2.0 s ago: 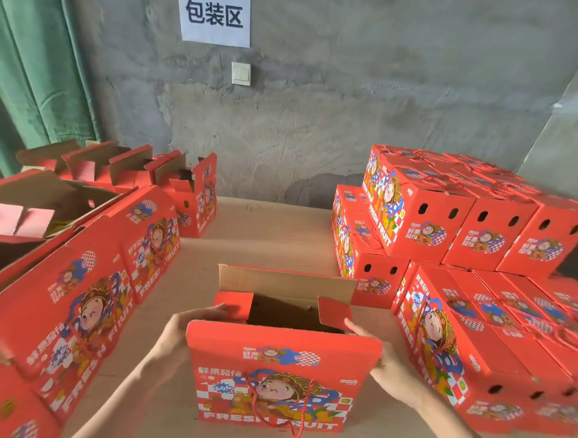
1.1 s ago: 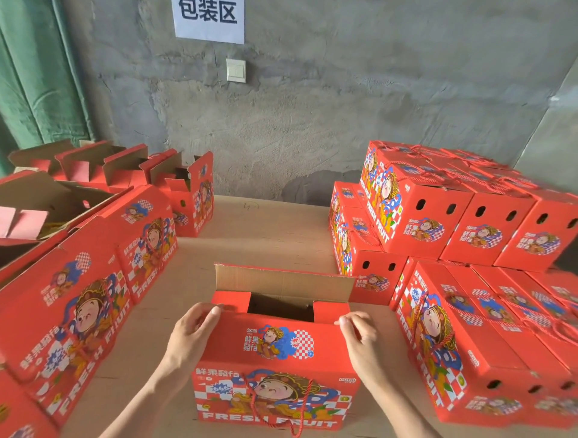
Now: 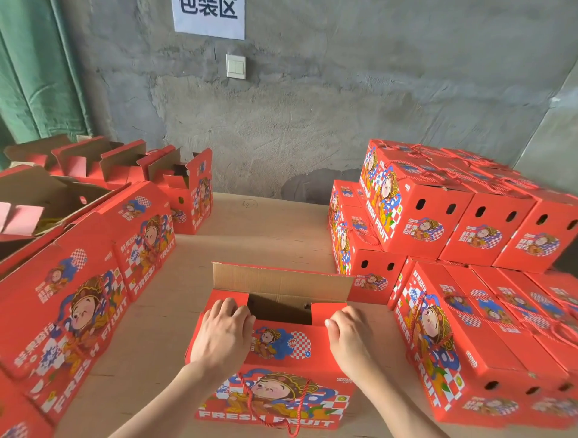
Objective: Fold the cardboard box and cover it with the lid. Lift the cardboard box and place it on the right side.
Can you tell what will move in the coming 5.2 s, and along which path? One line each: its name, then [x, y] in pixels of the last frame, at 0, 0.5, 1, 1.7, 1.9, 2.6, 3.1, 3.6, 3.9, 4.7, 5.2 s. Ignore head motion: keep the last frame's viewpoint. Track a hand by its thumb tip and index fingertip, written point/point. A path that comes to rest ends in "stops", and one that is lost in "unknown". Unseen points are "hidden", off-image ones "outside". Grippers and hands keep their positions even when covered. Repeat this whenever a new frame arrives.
red cardboard fruit gift box: [275, 356] [277, 358] [277, 361] [275, 358] [274, 359] [272, 355] [272, 350] [275, 347] [278, 351] [313, 363] [319, 381]
left hand: [248, 317]/[243, 328] [237, 305]/[246, 295] [253, 319]/[246, 315] [273, 321]/[266, 286] [271, 321]/[269, 285] [253, 321]/[269, 293] [250, 313]/[266, 289] [285, 328]/[288, 298] [293, 334]/[300, 308] [263, 376]/[267, 373] [267, 240]/[284, 218]
right hand: [328, 319]/[331, 328] [324, 324]/[355, 285] [324, 330]/[335, 303] [305, 323]/[297, 295] [305, 324]/[293, 297] [307, 326]/[290, 304] [306, 330]/[288, 309] [306, 317]/[289, 301] [311, 319]/[301, 299] [344, 332]/[341, 338] [275, 298]/[266, 295]

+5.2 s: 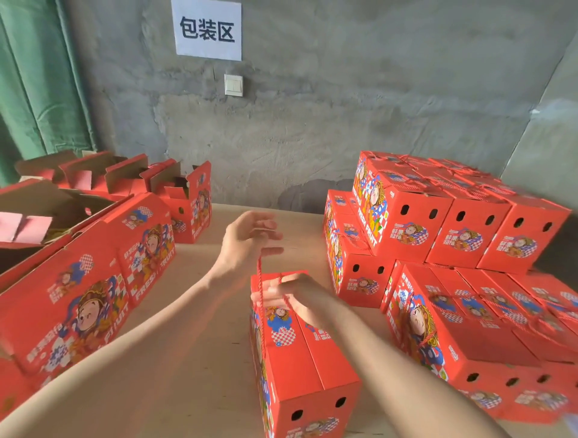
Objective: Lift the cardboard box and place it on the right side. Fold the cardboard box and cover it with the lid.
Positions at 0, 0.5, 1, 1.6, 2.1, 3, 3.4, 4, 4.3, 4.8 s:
red cardboard fruit gift box: [303, 361] [305, 348] [336, 333] [404, 342] [403, 344] [388, 322] [384, 325] stops
red cardboard fruit gift box: [65, 316] [65, 316] [65, 316] [65, 316] [65, 316] [65, 316] [65, 316] [37, 295] [47, 302] [85, 324]
left hand: [259, 241]/[274, 221] [265, 319]/[272, 305] [303, 309]/[303, 300] [379, 330]/[371, 320] [398, 364]/[390, 332] [337, 319]/[333, 330] [68, 332]/[85, 328] outside outside outside
right hand: [266, 294]/[259, 292] [296, 238]/[295, 245] [345, 222]/[345, 229] [418, 245]/[425, 256] [365, 314]/[364, 290] [327, 299]/[325, 290] [122, 359]/[117, 345] [20, 302]/[37, 305] [3, 291]/[35, 291] [126, 295]/[120, 291]

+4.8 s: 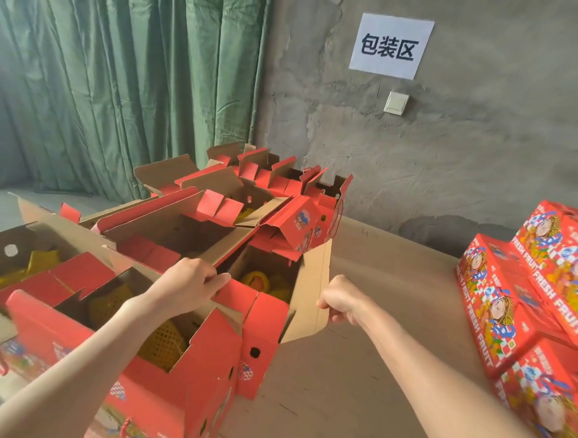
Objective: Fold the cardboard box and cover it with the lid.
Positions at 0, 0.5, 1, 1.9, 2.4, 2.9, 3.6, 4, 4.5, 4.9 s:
red cardboard fruit gift box: [266, 312] [351, 362] [383, 373] [372, 379] [370, 382] [371, 383] [371, 384] [372, 386] [375, 398] [376, 396]
left hand: [229, 271]/[215, 293] [279, 274]/[270, 278] [365, 325]/[359, 318] [364, 356]/[364, 331] [342, 347]/[357, 344] [366, 349]/[369, 348] [362, 346]/[359, 339] [352, 337]/[351, 330] [358, 343]/[341, 294] [398, 355]/[372, 324]
right hand: [323, 305]/[322, 300] [463, 346]/[452, 343] [552, 381]/[553, 371] outside/[501, 390] [532, 415]/[506, 414] [511, 404]/[496, 396] [500, 400]/[501, 390] [488, 386]/[488, 375] [482, 389]/[482, 356] [485, 385]/[473, 361]

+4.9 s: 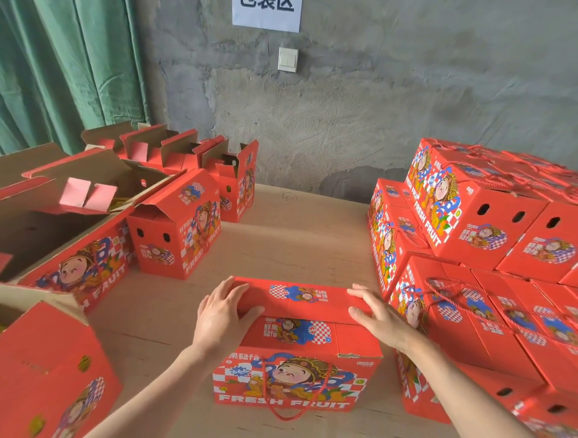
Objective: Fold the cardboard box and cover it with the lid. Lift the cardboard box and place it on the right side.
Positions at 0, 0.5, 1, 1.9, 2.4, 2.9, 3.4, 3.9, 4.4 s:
red cardboard fruit gift box: [296, 343] [297, 341] [299, 340] [302, 335] [304, 339] [325, 348] [330, 359] [332, 361] [304, 314]
left hand: [264, 301]/[247, 279] [266, 304]/[262, 269] [299, 309]/[273, 276] [292, 300]/[287, 268] [304, 344]/[295, 341] [281, 291]/[281, 307] [278, 260]/[291, 253] [280, 281]/[281, 275] [281, 307]/[286, 286]
right hand: [347, 307]/[343, 290] [346, 307]/[336, 287] [342, 309]/[331, 288] [341, 310]/[329, 290] [333, 302]/[326, 286] [334, 352]/[348, 330] [345, 291]/[342, 292] [321, 251]/[315, 254] [316, 214]/[318, 222]

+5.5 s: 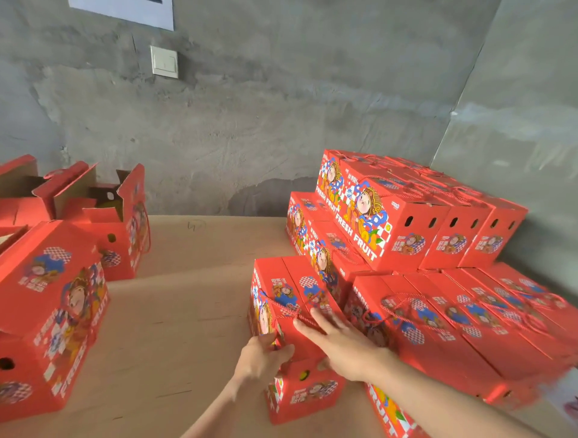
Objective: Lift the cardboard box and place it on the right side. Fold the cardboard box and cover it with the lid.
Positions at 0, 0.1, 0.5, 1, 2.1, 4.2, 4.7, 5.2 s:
red cardboard fruit gift box: [296, 336] [294, 325] [283, 265] [283, 239] [282, 225] stops
red cardboard fruit gift box: [108, 226] [108, 226] [108, 226] [108, 226] [107, 219] hidden hidden outside
left hand: [290, 348]/[291, 348] [286, 327]/[290, 324] [281, 267]/[286, 250] [266, 261]/[275, 245] [57, 301]/[76, 273] unknown
right hand: [328, 349]/[294, 315] [317, 334]/[292, 299] [294, 273]/[291, 246] [287, 249]/[284, 226] [101, 253]/[88, 237] unknown

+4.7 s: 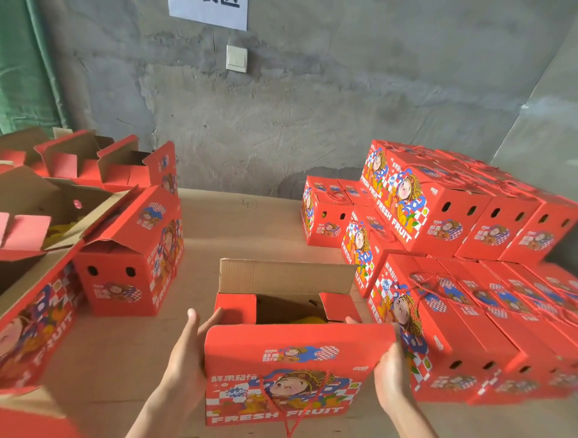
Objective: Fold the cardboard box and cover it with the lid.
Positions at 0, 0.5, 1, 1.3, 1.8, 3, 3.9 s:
red cardboard fruit gift box: hidden [280, 352] [288, 352] [295, 350] [305, 353] [299, 351] [298, 361]

